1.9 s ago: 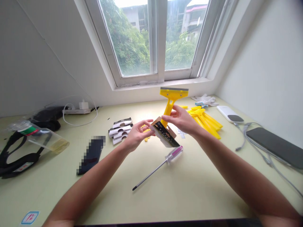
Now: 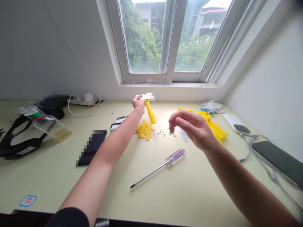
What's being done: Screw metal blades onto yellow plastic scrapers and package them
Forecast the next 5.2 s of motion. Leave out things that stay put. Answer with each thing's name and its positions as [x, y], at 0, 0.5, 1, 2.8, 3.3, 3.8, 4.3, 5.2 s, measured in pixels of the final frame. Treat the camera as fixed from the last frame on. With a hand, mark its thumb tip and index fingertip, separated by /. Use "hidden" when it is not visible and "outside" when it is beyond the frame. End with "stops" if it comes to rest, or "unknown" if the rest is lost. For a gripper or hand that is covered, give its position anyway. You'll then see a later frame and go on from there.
assembled yellow scraper with blade: [150, 110] [156, 105] stops
black and white cardboard sleeve: [145, 97] [145, 106] stops
yellow plastic scraper handle: [186, 110] [186, 110] [186, 110] [156, 113] [134, 137] [135, 140] stops
left hand: [141, 98]/[143, 95] [145, 105]/[143, 107] [152, 108]/[154, 110] [144, 147]/[138, 126] [137, 132]/[142, 135] [138, 135]/[144, 135] stops

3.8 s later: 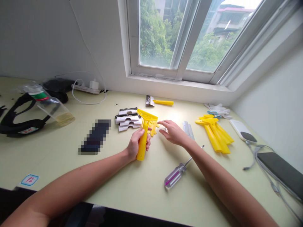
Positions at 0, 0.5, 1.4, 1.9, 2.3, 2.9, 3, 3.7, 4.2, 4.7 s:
yellow plastic scraper handle: [143, 134] [143, 135] [143, 135] [144, 135] [144, 137] [151, 151] stops
flat metal blade: hidden hidden [187, 130] [191, 130] [192, 125] [165, 127] [165, 127] [169, 131] [166, 130] [165, 129]
left hand: [145, 129]/[150, 130] [144, 129]/[150, 130] [144, 129]/[150, 131] [144, 129]/[150, 130] [146, 130]/[152, 133] [158, 144]/[160, 149] stops
right hand: [160, 130]/[157, 124] [173, 122]/[171, 119] [186, 126]/[191, 126] [190, 128]/[191, 124] [188, 124]/[190, 124] [164, 127]/[165, 127] [164, 127]/[166, 129] [169, 129]/[167, 120] [165, 127]/[165, 121] [164, 127]/[163, 129]

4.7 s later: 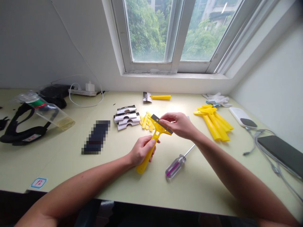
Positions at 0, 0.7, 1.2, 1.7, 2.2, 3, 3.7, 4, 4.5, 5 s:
yellow plastic scraper handle: [150, 147] [149, 151] [143, 158] [141, 158] [139, 156] [139, 156] [142, 153] [142, 154] stops
flat metal blade: [161, 124] [161, 128] [157, 134] [156, 135] [150, 131] [152, 132] [153, 133] [153, 133] [152, 130] [155, 132]
small yellow clamp plate: hidden hidden hidden hidden hidden [171, 117] [158, 119] [151, 126] [151, 134] [153, 135]
left hand: [156, 139]/[158, 144] [157, 142]/[158, 140] [157, 135]/[154, 139] [156, 136]/[156, 139] [150, 131]/[150, 138] [151, 132]/[151, 139] [153, 132]/[152, 139] [151, 134]/[153, 137] [151, 131]/[152, 137] [155, 134]/[154, 140]
right hand: [160, 122]/[160, 123] [159, 125]/[161, 127] [153, 131]/[156, 133] [154, 130]/[155, 133] [148, 122]/[155, 119] [169, 113]/[170, 116] [164, 125]/[164, 127] [158, 129]/[160, 133] [156, 135]/[156, 136] [156, 132]/[157, 135]

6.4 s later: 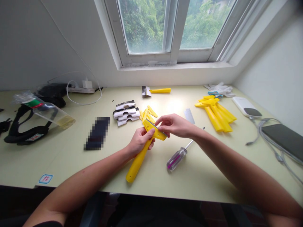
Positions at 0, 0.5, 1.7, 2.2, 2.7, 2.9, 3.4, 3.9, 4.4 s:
small yellow clamp plate: [155, 129] [154, 130] [155, 127] [155, 124] [158, 121] [160, 119] [158, 120] [158, 122] [153, 131]
right hand: [158, 129]/[156, 128] [158, 130]/[155, 126] [158, 128]/[158, 129] [158, 125]/[159, 126] [159, 121]/[161, 122] [161, 119]/[162, 120] [161, 124]/[158, 119] [161, 126]/[157, 121] [157, 132]/[156, 131]

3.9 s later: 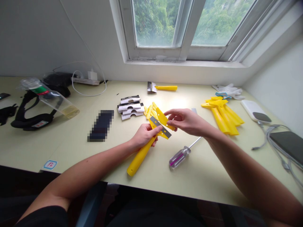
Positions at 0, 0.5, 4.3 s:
small yellow clamp plate: [164, 119] [158, 127] hidden
right hand: [167, 123]/[163, 118] [163, 129]/[161, 127] unknown

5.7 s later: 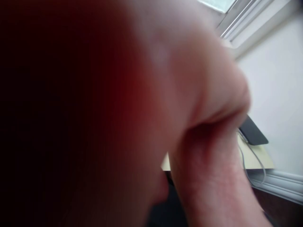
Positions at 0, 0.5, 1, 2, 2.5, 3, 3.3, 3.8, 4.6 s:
yellow plastic scraper handle: hidden [120, 129] [120, 128] [120, 133] [120, 132] [137, 107] [137, 107] [127, 93] [118, 116]
flat metal blade: hidden [143, 103] [142, 103] [147, 113] [148, 113] [152, 106] [151, 102] [140, 82] [135, 81]
small yellow clamp plate: hidden [139, 105] [139, 106] [142, 111] [143, 111] [148, 106] [147, 103] [137, 86] [133, 88]
small metal screw: hidden hidden [156, 95] [137, 103] [138, 104] hidden hidden hidden hidden
small metal screw: hidden hidden hidden hidden hidden hidden hidden [168, 99] [147, 94]

